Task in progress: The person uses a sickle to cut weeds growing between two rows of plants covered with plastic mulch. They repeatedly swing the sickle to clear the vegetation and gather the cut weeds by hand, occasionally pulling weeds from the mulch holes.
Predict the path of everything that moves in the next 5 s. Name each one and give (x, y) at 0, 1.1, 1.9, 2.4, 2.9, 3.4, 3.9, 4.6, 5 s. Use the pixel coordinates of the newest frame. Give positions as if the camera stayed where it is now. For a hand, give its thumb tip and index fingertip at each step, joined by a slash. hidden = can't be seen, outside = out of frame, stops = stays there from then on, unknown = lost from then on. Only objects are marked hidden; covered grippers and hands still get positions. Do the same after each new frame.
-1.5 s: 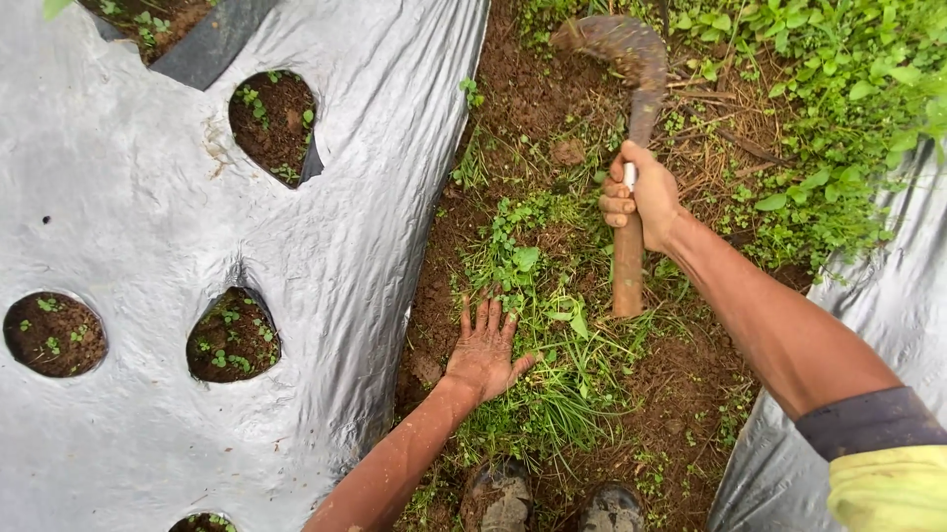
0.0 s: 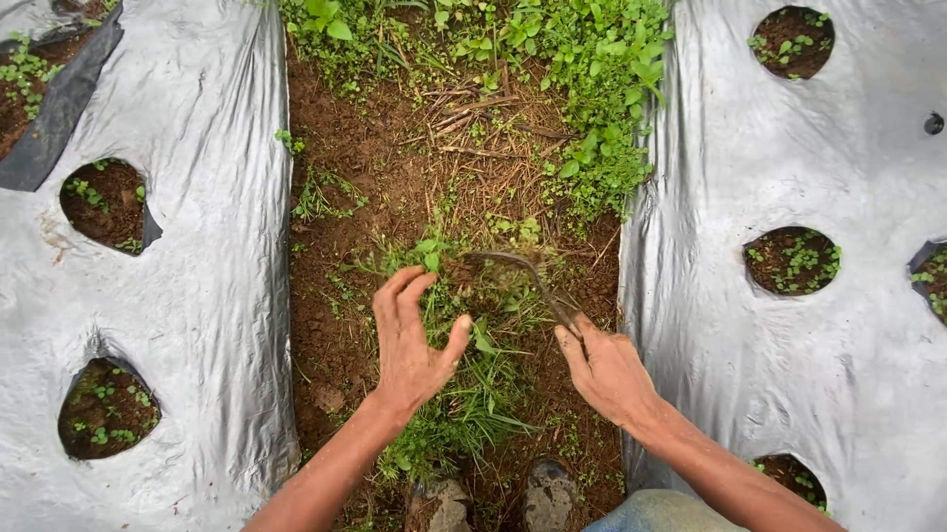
sickle with wooden handle: (564, 313) (705, 89) (708, 213) (658, 352) (667, 362) (675, 354) (665, 342) (673, 330) (647, 262)
handful of small green weeds: hidden hidden (604, 149) (570, 221) (590, 150) (578, 151) (565, 206) (595, 80) (581, 121)
left hand: (464, 322)/(435, 283) (467, 221)/(453, 227) (610, 237)/(630, 198) (558, 243)/(546, 238) (587, 177)/(598, 177) (581, 174)/(595, 170) (532, 200)/(557, 198) (580, 122)/(594, 98) (558, 152)/(584, 86)
right hand: (561, 336)/(564, 332) (674, 132)/(642, 173) (655, 236)/(658, 252) (605, 374)/(602, 385) (613, 383)/(612, 396) (614, 373)/(615, 385) (607, 366)/(606, 376) (612, 349)/(614, 359) (600, 268)/(593, 287)

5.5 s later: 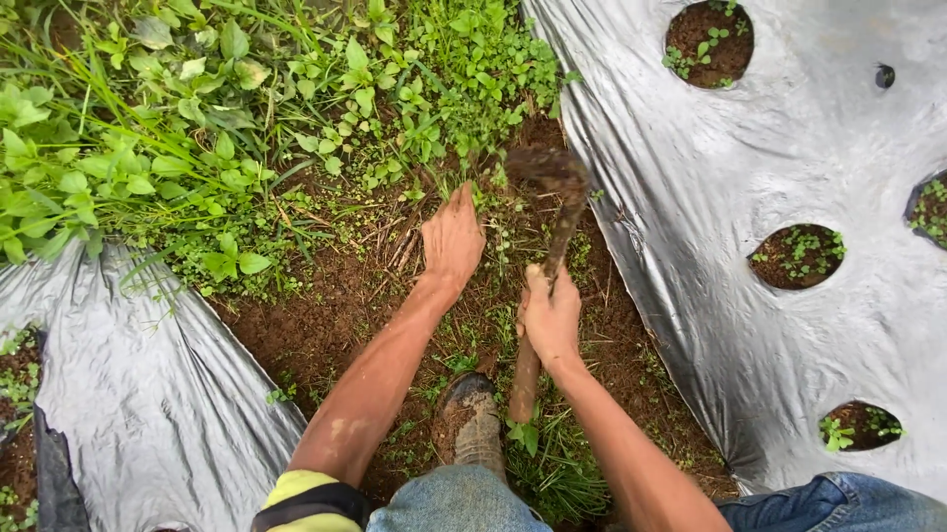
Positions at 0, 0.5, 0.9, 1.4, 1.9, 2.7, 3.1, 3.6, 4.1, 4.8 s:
sickle with wooden handle: (556, 254) (594, 275) (641, 268) (604, 237) (572, 234) (505, 202) (515, 211) (502, 218) (461, 219) (469, 234)
handful of small green weeds: (491, 222) (516, 278) (493, 236) stops
left hand: (478, 213)/(462, 183) (517, 298)/(510, 255) (530, 110)/(555, 59) (515, 117)/(515, 81) (428, 182)/(448, 159) (370, 288)/(363, 265) (354, 276)/(350, 262) (354, 273)/(351, 263) (357, 277)/(355, 267) (364, 288)/(359, 276)
right hand: (537, 260)/(525, 277) (574, 289)/(566, 306) (604, 282)/(601, 291) (577, 248)/(567, 262) (546, 239)/(534, 253) (489, 208)/(474, 222) (493, 216)/(477, 230) (486, 219)/(471, 234) (447, 229)/(442, 248) (460, 232)/(453, 251)

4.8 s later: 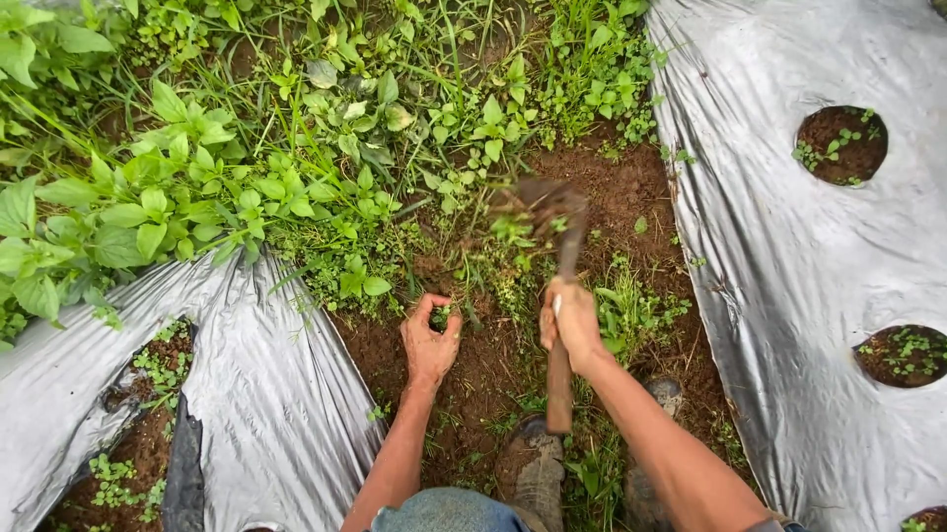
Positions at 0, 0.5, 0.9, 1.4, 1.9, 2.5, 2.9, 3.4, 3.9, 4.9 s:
sickle with wooden handle: (564, 281) (588, 226) (554, 222) (533, 242) (549, 153) (562, 211) (569, 219) (521, 259) (545, 271) (590, 226)
bunch of cut leafy weeds: hidden hidden (466, 176) (446, 199) (443, 209) (443, 209) (443, 209) (441, 221) (463, 244) (482, 242)
right hand: (554, 278)/(546, 295) (571, 219)/(556, 228) (548, 215)/(541, 233) (531, 229)/(528, 251) (524, 186)/(526, 207) (551, 218)/(547, 237) (562, 224)/(559, 244) (513, 248)/(516, 267) (539, 269)/(540, 289) (576, 243)/(572, 260)

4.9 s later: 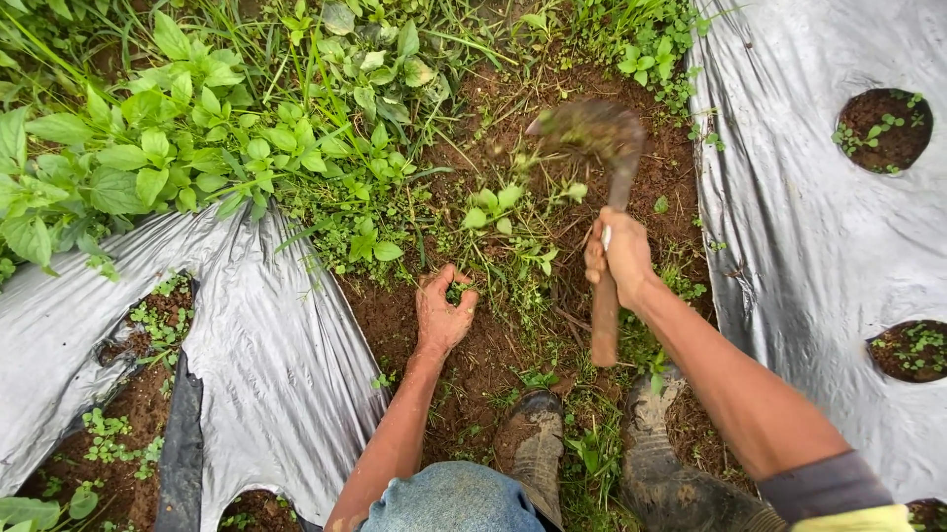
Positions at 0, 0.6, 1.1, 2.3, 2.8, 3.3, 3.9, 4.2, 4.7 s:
sickle with wooden handle: (614, 210) (565, 296) (589, 292) (592, 320) (597, 263) (622, 263) (593, 319) (614, 296) (609, 297)
bunch of cut leafy weeds: (500, 219) (504, 258) (519, 255) (537, 285) (545, 325) stops
left hand: (467, 299)/(464, 292) (466, 299)/(463, 294) (465, 297)/(461, 295) (519, 251)/(518, 239) (520, 318)/(513, 301) (527, 345)/(518, 334) (529, 368)/(525, 355) (524, 350)/(524, 331) (508, 315)/(494, 280)
right hand: (598, 227)/(592, 243) (561, 294)/(558, 314) (580, 299)/(577, 319) (587, 342)/(591, 334) (589, 261)/(585, 282) (610, 278)/(600, 297) (590, 316)/(587, 338) (601, 301)/(595, 325) (594, 301)/(584, 324)

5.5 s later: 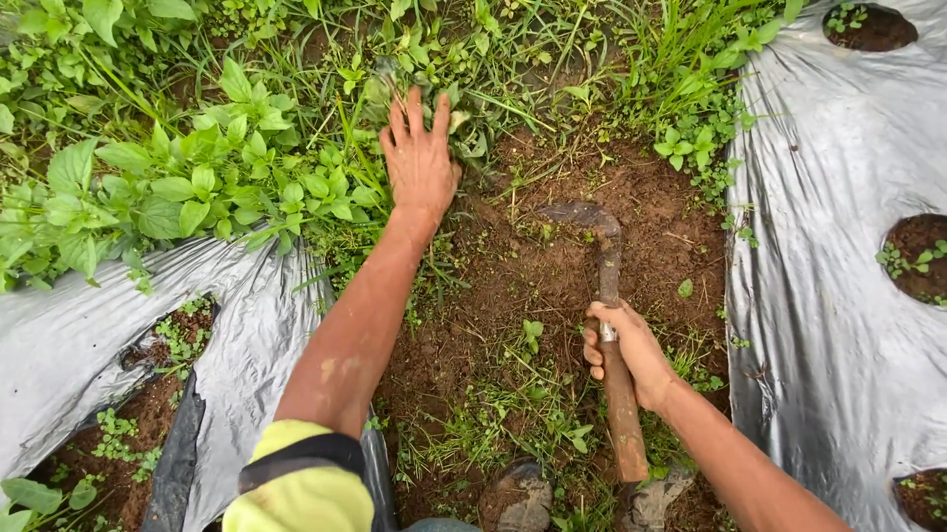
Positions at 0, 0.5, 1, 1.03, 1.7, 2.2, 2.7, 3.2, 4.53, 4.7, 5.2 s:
sickle with wooden handle: (610, 307) (665, 244) (582, 238) (582, 238) (582, 238) (582, 238) (572, 237) (600, 193) (633, 67) (570, 101) (605, 92)
clump of wilted broad-leaf weeds: (422, 106) (511, 328) (525, 327) stops
left hand: (441, 168)/(443, 108) (527, 360)/(537, 351) (461, 281)/(432, 237) (459, 264)/(433, 224) (552, 249)/(509, 119) (356, 280)/(204, 113) (491, 263)/(427, 157) (447, 282)/(435, 247) (545, 434)/(497, 351) (593, 436)/(526, 374) (609, 425)/(546, 382)
right hand: (589, 312)/(587, 318) (673, 302)/(680, 275) (687, 251)/(720, 187) (741, 232)/(784, 161) outside outside (569, 294)/(581, 292) (604, 260)/(611, 227) (600, 141)/(600, 131) (574, 156)/(571, 142) (586, 157)/(589, 141)

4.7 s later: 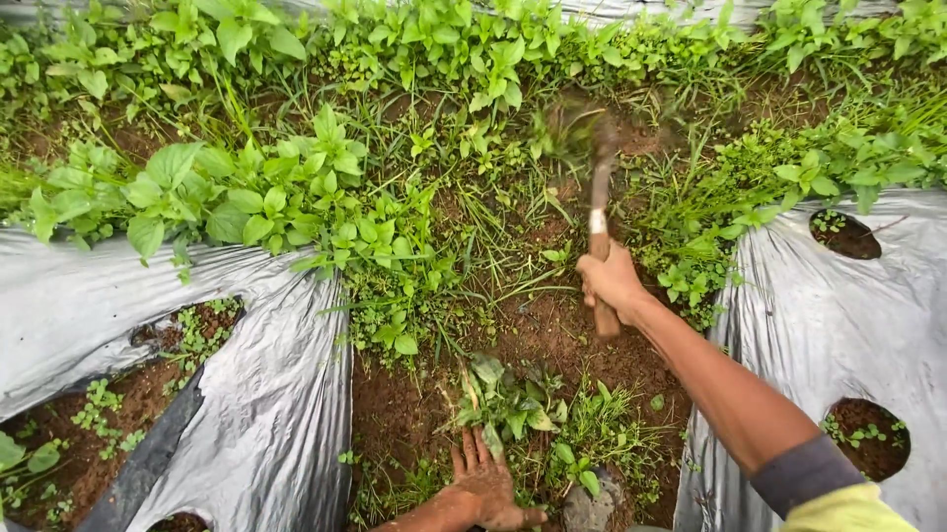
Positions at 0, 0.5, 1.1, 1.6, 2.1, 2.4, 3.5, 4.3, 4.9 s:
sickle with wooden handle: (599, 210) (631, 214) (572, 180) (517, 217) (529, 176) (582, 308) (537, 252) (604, 251) (649, 206)
left hand: (548, 515)/(498, 437) (563, 506)/(513, 448) (562, 506)/(521, 449) (563, 496)/(524, 447) stops
right hand: (591, 255)/(591, 241) (601, 260)/(607, 247) (550, 238)/(558, 219) (529, 272)/(528, 245) (523, 238)/(524, 228) (583, 357)/(582, 340) (550, 301)/(554, 282) (589, 308)/(595, 296) (608, 264)/(617, 248)

